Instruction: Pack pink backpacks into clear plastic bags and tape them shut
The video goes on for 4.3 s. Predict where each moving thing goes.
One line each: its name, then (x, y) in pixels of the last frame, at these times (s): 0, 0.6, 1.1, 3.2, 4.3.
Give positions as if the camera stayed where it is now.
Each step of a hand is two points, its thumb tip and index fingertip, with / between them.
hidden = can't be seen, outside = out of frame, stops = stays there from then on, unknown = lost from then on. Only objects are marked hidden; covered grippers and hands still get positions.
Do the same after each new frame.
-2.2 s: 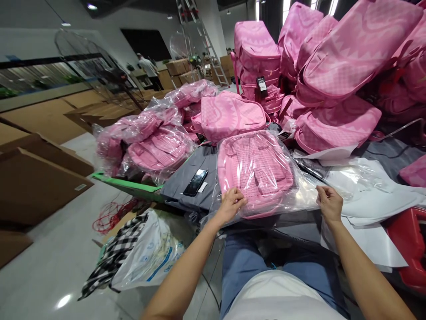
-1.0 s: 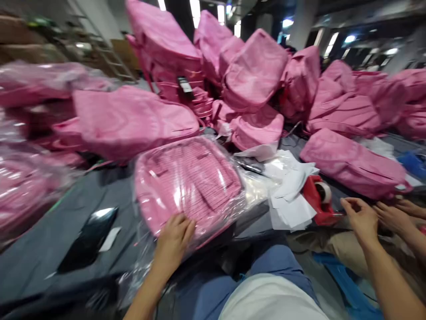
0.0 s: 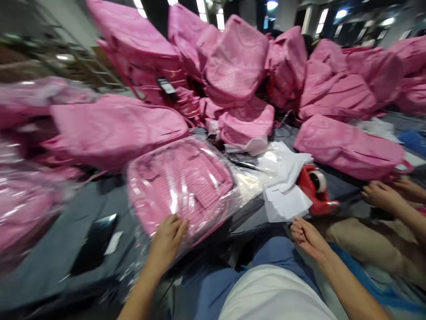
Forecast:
left hand: (189, 220)/(186, 234) (189, 215)/(190, 228) (191, 218)/(190, 226) (160, 240)/(163, 240) (163, 232)/(168, 235)
right hand: (298, 214)/(302, 224) (210, 202)/(211, 196) (216, 214)/(215, 203) (307, 211)/(312, 223) (174, 235)/(176, 224)

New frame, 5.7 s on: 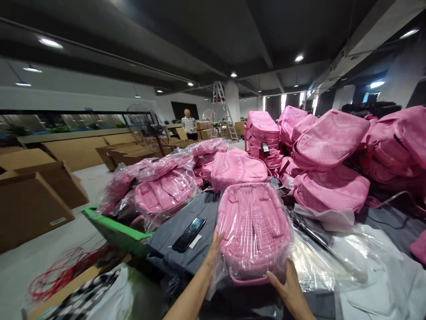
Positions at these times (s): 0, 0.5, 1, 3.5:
pink backpack in clear plastic bag: hidden (281, 236) (193, 87) hidden
pink patterned backpack: (238, 169) (238, 169) (238, 169) (267, 258)

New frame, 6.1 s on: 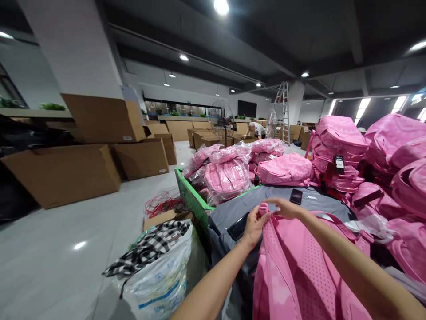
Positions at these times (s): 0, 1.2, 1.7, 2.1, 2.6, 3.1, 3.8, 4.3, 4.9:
pink patterned backpack: (310, 271) (318, 266) (313, 258) (322, 279) (324, 311) (309, 300) outside (310, 314) (302, 293)
left hand: (271, 212)/(267, 212) (326, 237)/(330, 227) (351, 243)/(344, 244) outside outside (295, 228)/(290, 211) (293, 242)/(289, 235) (322, 258)/(306, 237) (319, 255)/(315, 237)

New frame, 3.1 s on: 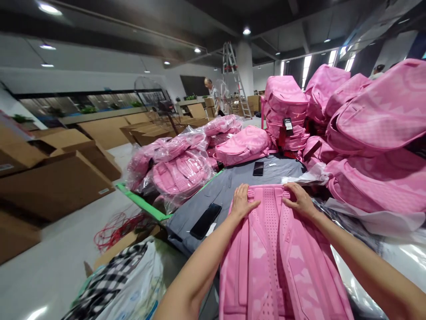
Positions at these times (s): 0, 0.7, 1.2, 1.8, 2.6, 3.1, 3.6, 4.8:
pink patterned backpack: (276, 258) (285, 285) (279, 266) (273, 251) (265, 238) (267, 237) (267, 258) (265, 250)
left hand: (258, 201)/(251, 187) (259, 213)/(255, 208) (283, 219)/(270, 204) (281, 216)/(277, 201) (283, 267)/(275, 268) (268, 245)/(271, 231) (264, 258)/(260, 231) (272, 270)/(274, 247)
right hand: (284, 200)/(281, 190) (287, 211)/(285, 211) (279, 200)/(279, 199) (284, 194)/(281, 188) (267, 226)/(263, 218) (268, 315)/(262, 308) (267, 305)/(265, 299) outside

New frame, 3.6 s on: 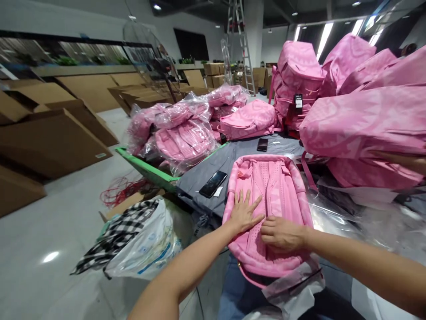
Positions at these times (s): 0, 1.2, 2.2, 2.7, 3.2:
pink patterned backpack: (268, 212) (266, 207) (263, 223) (264, 223) (263, 229)
clear plastic bag: hidden hidden (331, 209) (337, 181) (299, 238)
dark red hang tag: (303, 284) (342, 319) (332, 295) hidden hidden
left hand: (265, 212)/(262, 193) (271, 221)/(273, 206) (276, 215)/(273, 198) (278, 215)/(275, 197) (243, 205)/(274, 217)
right hand: (267, 240)/(265, 236) outside (306, 190)/(307, 188) (353, 138)/(348, 152) (338, 294)/(342, 302)

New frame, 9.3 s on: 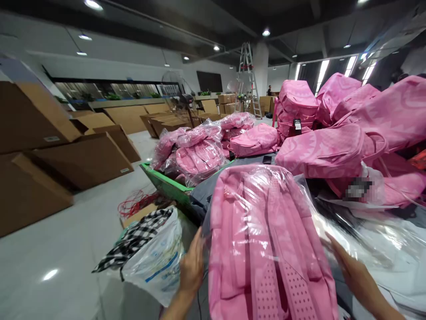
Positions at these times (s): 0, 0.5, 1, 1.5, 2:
pink patterned backpack: (266, 249) (262, 250) (263, 208) (258, 195) (258, 195)
clear plastic bag: (261, 218) (263, 245) (265, 214) (251, 212) (252, 216)
left hand: (206, 241)/(207, 232) (231, 273)/(228, 263) (240, 236)/(235, 237) (272, 262)/(274, 255) (291, 255)/(290, 254)

